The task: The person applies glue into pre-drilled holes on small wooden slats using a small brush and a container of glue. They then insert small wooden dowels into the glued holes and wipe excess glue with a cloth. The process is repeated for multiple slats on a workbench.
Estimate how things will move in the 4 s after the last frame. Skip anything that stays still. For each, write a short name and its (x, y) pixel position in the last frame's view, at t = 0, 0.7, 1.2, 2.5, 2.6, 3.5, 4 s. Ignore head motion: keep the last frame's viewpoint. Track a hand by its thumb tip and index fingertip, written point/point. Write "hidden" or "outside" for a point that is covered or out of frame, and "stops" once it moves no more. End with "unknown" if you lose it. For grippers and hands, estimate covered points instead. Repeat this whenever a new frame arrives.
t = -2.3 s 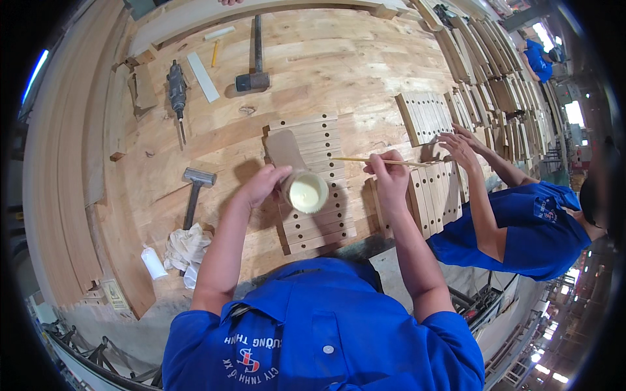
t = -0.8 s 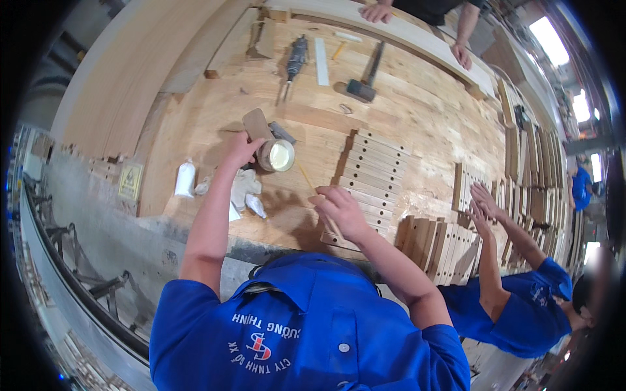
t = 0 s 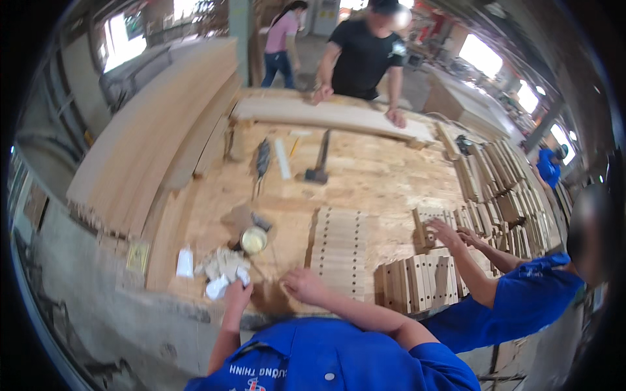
small white glue pouch: (243, 277) (338, 268) (346, 262) (361, 248) (360, 248) (351, 244) (343, 246)
left hand: (252, 283)/(246, 288) (304, 273)/(310, 277) (311, 272)/(320, 279) (332, 266)/(334, 267) (331, 266)/(335, 267) (336, 259)/(340, 257) (320, 266)/(318, 276)
right hand: (286, 287)/(282, 280) (316, 267)/(312, 265) (320, 269)/(317, 267) (336, 257)/(325, 253) (336, 258)/(323, 252) (344, 253)/(337, 245) (345, 249)/(342, 244)

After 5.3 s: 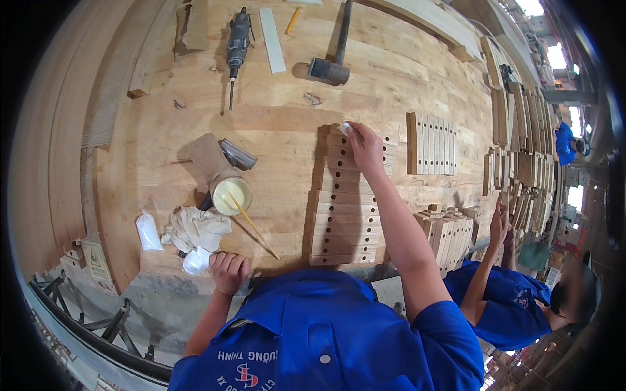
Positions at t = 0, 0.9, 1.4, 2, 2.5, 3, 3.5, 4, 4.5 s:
small white glue pouch: (345, 129) (341, 140) (342, 147) (342, 155) (340, 162) (336, 172) (331, 181) (376, 144) (361, 132)
right hand: (349, 129)/(350, 123) (347, 139)/(347, 134) (348, 147)/(347, 139) (350, 155)/(347, 149) (347, 161)/(345, 155) (342, 170)/(340, 165) (338, 180)/(334, 174) (373, 147)/(374, 138) (367, 133)/(367, 127)

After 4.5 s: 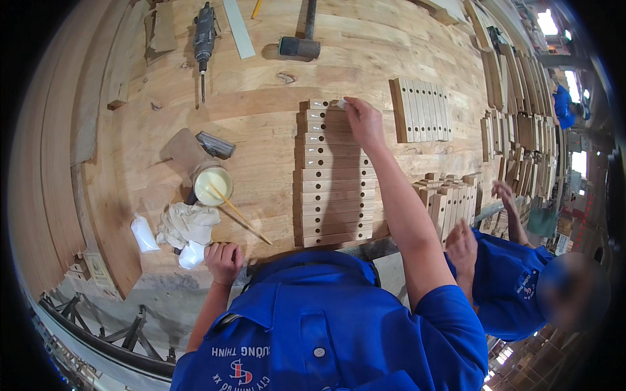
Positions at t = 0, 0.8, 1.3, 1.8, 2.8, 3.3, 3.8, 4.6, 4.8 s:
small white glue pouch: (341, 105) (344, 114) (359, 117) (337, 125) (336, 137) (365, 139) (339, 149) (334, 159) (342, 160)
right hand: (348, 105)/(348, 99) (351, 115)/(351, 108) (364, 119)/(363, 112) (345, 127)/(344, 119) (342, 138)/(342, 131) (369, 142)/(368, 134) (345, 150)/(343, 143) (340, 160)/(339, 153) (349, 161)/(347, 156)

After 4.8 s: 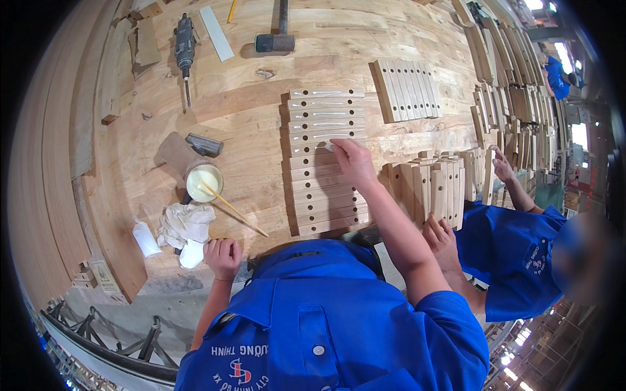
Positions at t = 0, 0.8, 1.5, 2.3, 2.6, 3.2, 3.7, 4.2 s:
small white glue pouch: (330, 147) (367, 93) (361, 98) (361, 111) (367, 112) (363, 124) (362, 132) (363, 143)
right hand: (336, 147)/(334, 142) (369, 94)/(370, 91) (366, 98)/(368, 95) (366, 110)/(367, 106) (371, 113)/(372, 109) (368, 125)/(369, 120) (367, 132)/(368, 128) (367, 143)/(367, 139)

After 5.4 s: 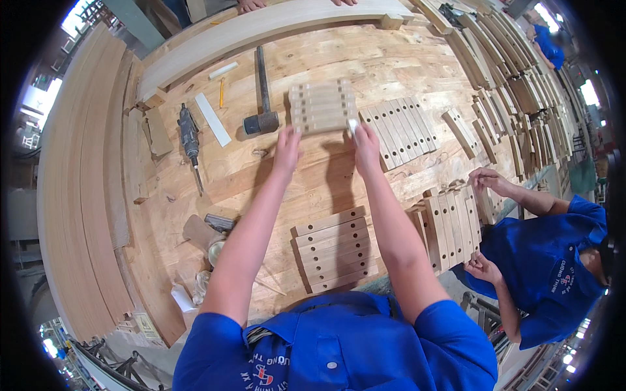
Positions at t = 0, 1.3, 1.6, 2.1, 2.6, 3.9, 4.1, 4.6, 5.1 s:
glue cup with cardboard base: (217, 251) (217, 251) (217, 251) (217, 251) (217, 251) (217, 251) (217, 251) (233, 256) (290, 266)
thin wooden glue stick: (262, 282) (262, 282) (262, 282) (262, 282) (262, 282) (262, 282) (262, 282) (275, 291) (339, 265)
small white glue pouch: (352, 127) (387, 239) (381, 214) (368, 210) (376, 231) (374, 253) stops
set of drilled wooden slats: (322, 107) (318, 93) stops
set of drilled wooden slats: (335, 249) (335, 251) (333, 249) (335, 251) (327, 253) (321, 267) stops
left hand: (299, 132)/(293, 129) (291, 261)/(283, 238) (291, 250)/(281, 227) (293, 249)/(283, 228) (272, 260)/(262, 241) (191, 245)/(191, 244) (206, 232)/(205, 234) (210, 243)/(209, 235) (259, 244)/(261, 233)
right hand: (360, 128)/(355, 127) (390, 244)/(386, 236) (385, 217)/(382, 210) (371, 209)/(366, 202) (380, 229)/(375, 224) (373, 258)/(371, 250) (310, 277)/(294, 277) (270, 286)/(261, 284) (325, 266)/(329, 264)

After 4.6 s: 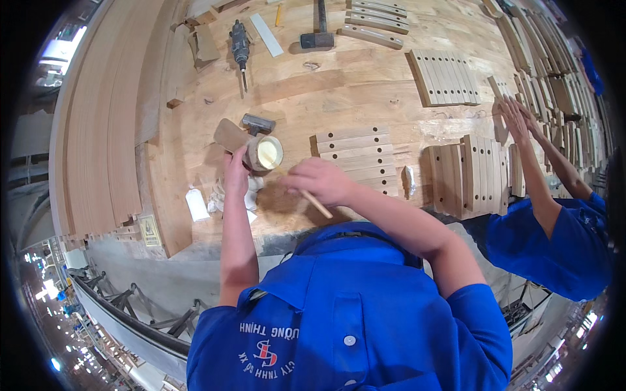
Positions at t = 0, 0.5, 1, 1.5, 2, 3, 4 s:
glue cup with cardboard base: (265, 153) (331, 160) (342, 155) (345, 138) (339, 125) (340, 127) (349, 115)
thin wooden glue stick: (304, 194) (383, 165) (390, 155) (407, 143) (396, 123) (399, 127) (393, 125)
left hand: (241, 142)/(240, 137) (298, 140)/(302, 131) (306, 137)/(311, 128) (318, 123)/(323, 120) (335, 102)/(350, 112) (329, 102)/(341, 107) (319, 94)/(325, 91)
right hand: (299, 188)/(290, 183) (370, 163)/(373, 164) (396, 151)/(393, 151) (418, 138)/(413, 146) (392, 124)/(399, 126) (396, 126)/(400, 123) (399, 119)/(398, 125)

